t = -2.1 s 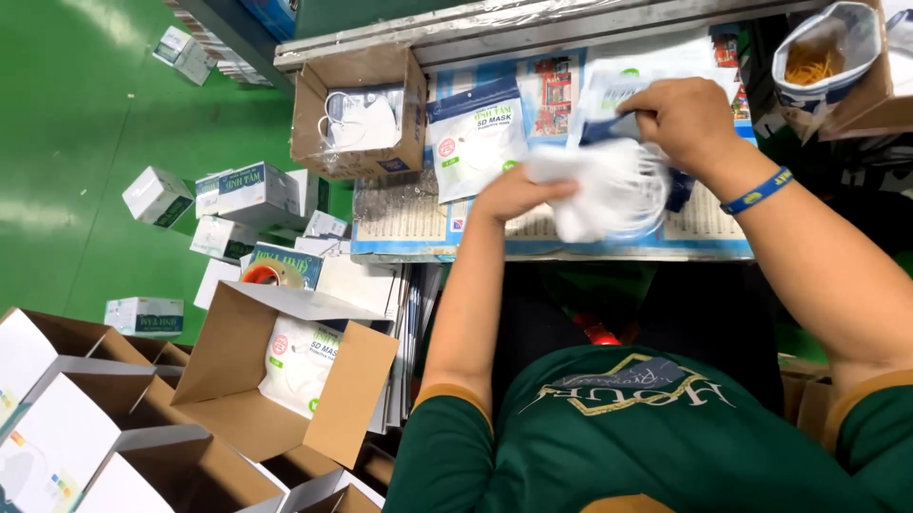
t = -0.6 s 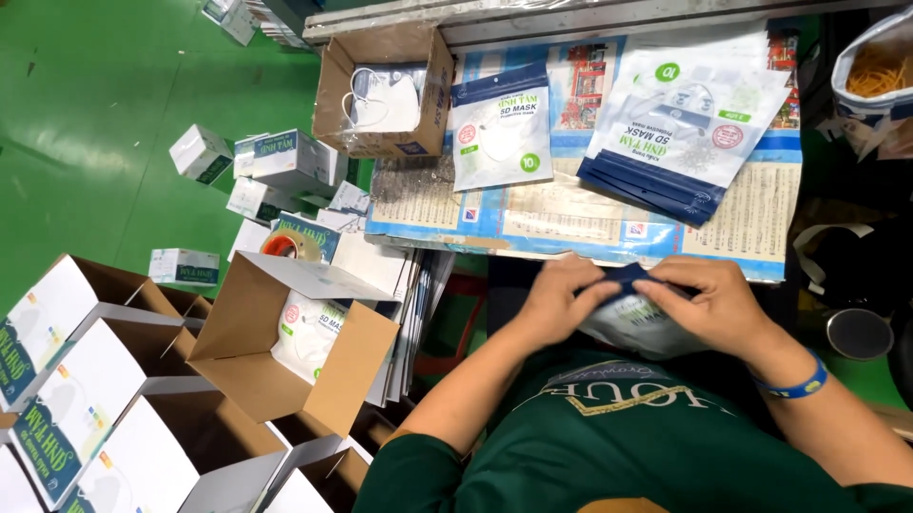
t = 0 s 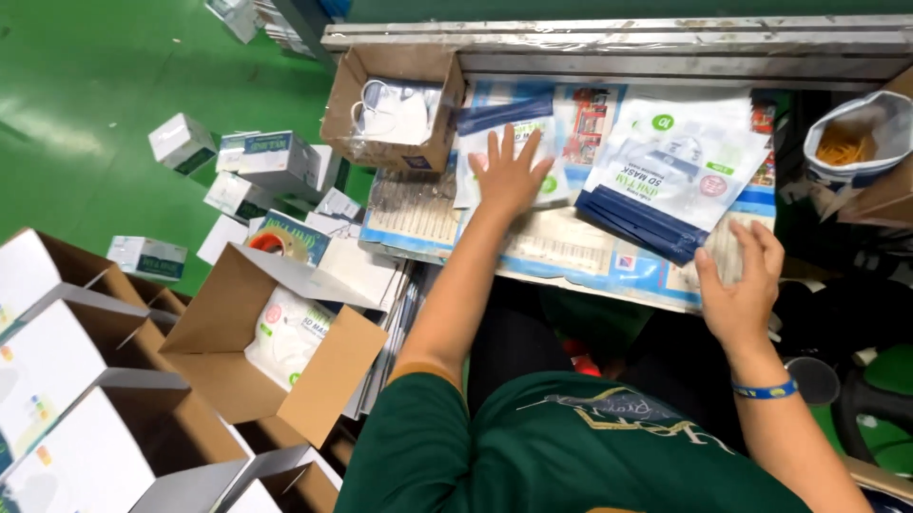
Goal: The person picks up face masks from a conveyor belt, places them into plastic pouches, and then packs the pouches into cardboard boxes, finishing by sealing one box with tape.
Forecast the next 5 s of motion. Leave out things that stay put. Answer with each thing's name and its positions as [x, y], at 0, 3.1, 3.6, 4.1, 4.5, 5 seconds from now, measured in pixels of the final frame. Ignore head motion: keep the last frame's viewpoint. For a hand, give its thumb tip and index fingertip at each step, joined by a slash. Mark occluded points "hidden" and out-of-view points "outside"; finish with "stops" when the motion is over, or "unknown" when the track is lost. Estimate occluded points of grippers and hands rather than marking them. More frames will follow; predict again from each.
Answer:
white and blue mask pouch: [509, 151] [491, 158] stops
left hand: [550, 157]/[539, 125] [501, 212]/[477, 183] [478, 209]/[457, 184] [480, 217]/[460, 190] stops
right hand: [696, 256]/[721, 230] [707, 290]/[747, 265] [744, 165]/[811, 113] [686, 223]/[752, 185] [695, 198]/[747, 167] [688, 209]/[737, 184]

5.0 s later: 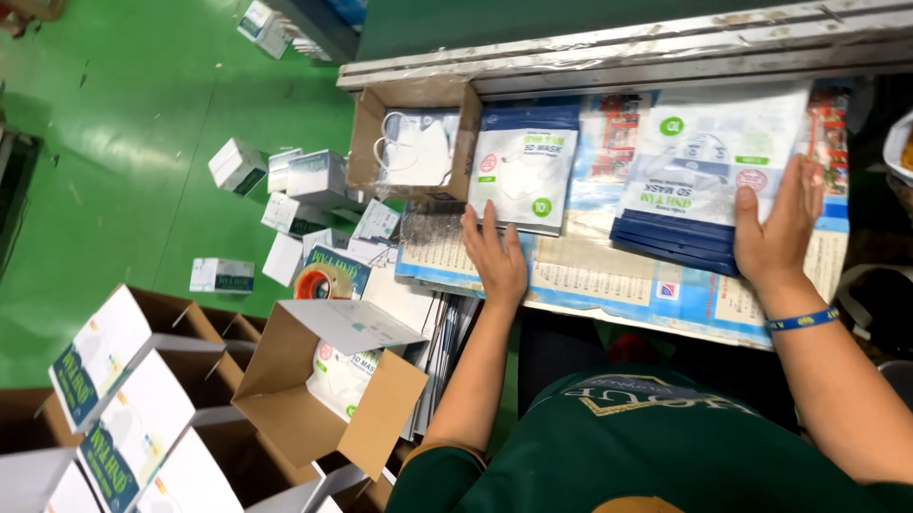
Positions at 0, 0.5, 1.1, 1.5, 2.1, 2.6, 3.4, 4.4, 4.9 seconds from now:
stack of white face masks: hidden hidden hidden hidden hidden outside outside [639, 248] [586, 298]
left hand: [513, 228]/[490, 203] [509, 229]/[486, 204] [512, 234]/[487, 212] [511, 232]/[488, 210] [515, 235]/[492, 213] [494, 230]/[472, 207] [564, 134]/[539, 96] [618, 257]/[587, 168] [581, 302]/[574, 249]
right hand: [741, 191]/[798, 155] [736, 193]/[789, 159] [745, 197]/[746, 186] [742, 191]/[740, 184] [747, 203]/[731, 188] [764, 38]/outside outside [686, 266]/[651, 213] [611, 316]/[596, 256]

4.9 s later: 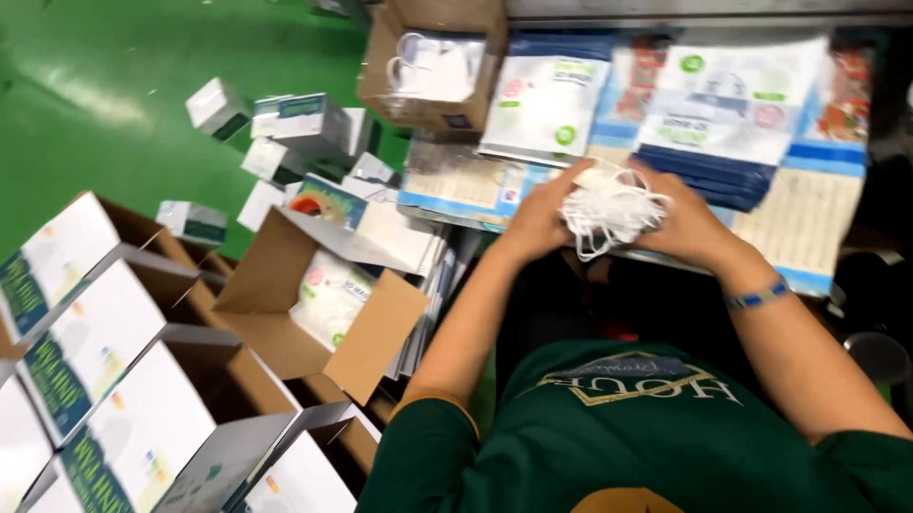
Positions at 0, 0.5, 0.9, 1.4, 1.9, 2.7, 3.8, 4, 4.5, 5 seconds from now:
stack of white face masks: [611, 208] [607, 191] [607, 219] [605, 220] [678, 232] [673, 239] hidden hidden hidden hidden
white and blue mask pouch: [725, 118] [725, 118] [725, 118] [725, 118] [719, 102] [710, 97] [651, 234] [651, 316] [660, 293] [556, 104]
left hand: [591, 225]/[594, 168] [588, 219]/[583, 163] [587, 202]/[588, 177] [581, 202]/[581, 185] [687, 219]/[691, 194] [684, 231]/[691, 204] [639, 273]/[647, 260] [641, 328]/[644, 325] [640, 273]/[636, 239] [567, 59]/[578, 43]
right hand: [622, 240]/[617, 177] [606, 222]/[609, 183] [608, 219]/[612, 189] [654, 207]/[646, 175] [699, 157]/[703, 152] [699, 146]/[706, 124] [595, 281]/[583, 261] [628, 315]/[609, 268] [670, 270]/[663, 258] [724, 192]/[723, 168]

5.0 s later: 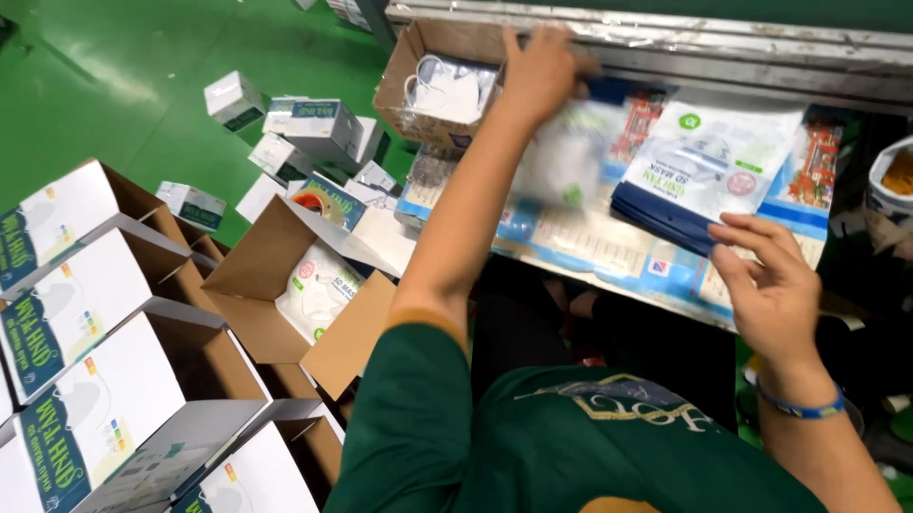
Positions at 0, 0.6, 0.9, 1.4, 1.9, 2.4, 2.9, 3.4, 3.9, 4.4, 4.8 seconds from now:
white and blue mask pouch: [568, 147] [550, 127] stops
stack of white face masks: hidden hidden hidden hidden hidden outside outside outside outside [630, 274] [652, 258]
left hand: [582, 106]/[594, 92] [603, 190]/[598, 160] [597, 225]/[596, 207] [595, 224]/[594, 214] [588, 226]/[587, 219] [586, 227]/[587, 219] [595, 230]/[595, 225] outside [706, 49]/outside [602, 270]/[615, 223] [600, 269]/[598, 215]
right hand: [721, 251]/[722, 228] [701, 259]/[740, 229] [687, 257]/[728, 227] [689, 262]/[725, 234] [684, 263]/[723, 235] [716, 226]/[761, 185] outside outside [829, 16]/outside [627, 277]/[625, 237] [616, 288]/[615, 264]

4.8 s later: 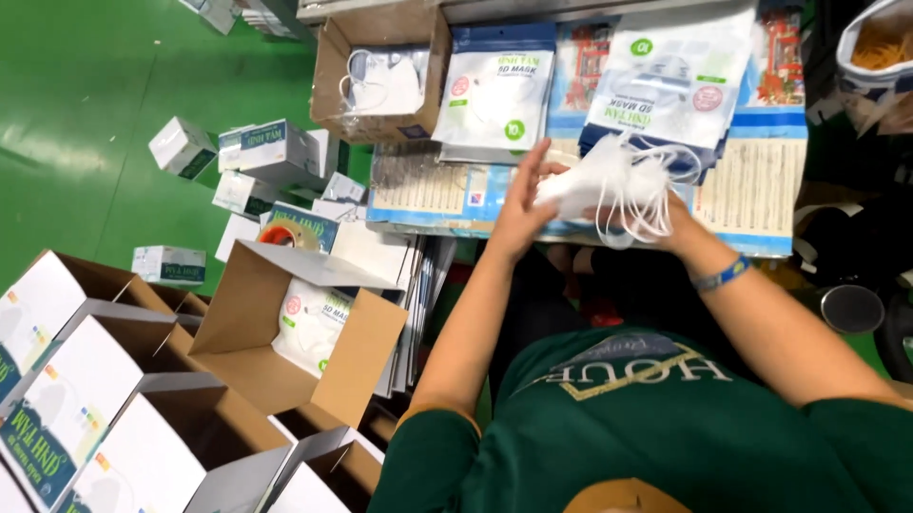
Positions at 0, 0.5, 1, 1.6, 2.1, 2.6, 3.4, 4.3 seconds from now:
stack of white face masks: [616, 187] [646, 260] [663, 243] [606, 208] [580, 214] [583, 221] hidden hidden
white and blue mask pouch: [665, 88] [679, 90] [686, 85] [664, 109] [640, 162] [635, 200] [622, 313] [506, 107]
left hand: [572, 211]/[558, 158] [613, 229]/[622, 184] [654, 229]/[655, 211] [600, 186]/[612, 160] [602, 201]/[613, 188] [609, 234]/[615, 220] [591, 300]/[579, 253] [517, 122]/[496, 90]
right hand: [594, 226]/[588, 203] [666, 159]/[670, 151] [666, 135]/[667, 119] [651, 159]/[646, 141] [609, 224]/[603, 179] [621, 255]/[608, 214] [626, 297]/[635, 288] [508, 89]/[518, 78]

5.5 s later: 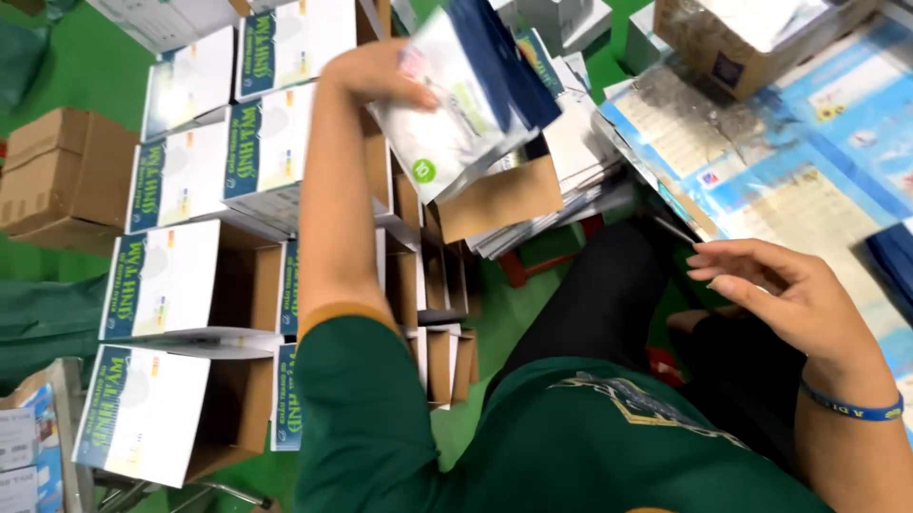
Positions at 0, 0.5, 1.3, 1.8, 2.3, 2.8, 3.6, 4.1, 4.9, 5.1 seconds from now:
white and blue mask pouch: [456, 97] [496, 119] hidden hidden hidden hidden hidden hidden hidden hidden
white cardboard box with flaps: [478, 185] [478, 185] [467, 121] [455, 100] [475, 104] [499, 134] [504, 146] stops
orange tape dispenser: [517, 61] [517, 61] [517, 61] [525, 81] [543, 93] [618, 47] [627, 90] [643, 90] [669, 68] [651, 79]
left hand: [433, 107]/[450, 69] [517, 128]/[512, 80] [514, 219]/[529, 169] [488, 149]/[440, 88] [475, 147]/[465, 127] [479, 150]/[477, 130] [477, 89]/[494, 104] [427, 104]/[439, 115] [441, 92]/[451, 104] [425, 98]/[433, 110]
right hand: [718, 284]/[702, 248] [636, 156]/[637, 135] [539, 87]/[524, 104] [489, 75]/[512, 66] [519, 101]/[516, 78] [555, 27]/[599, 32] [551, 83]/[572, 86] [565, 86]/[611, 85] [569, 68]/[621, 63] [550, 83]/[606, 71]

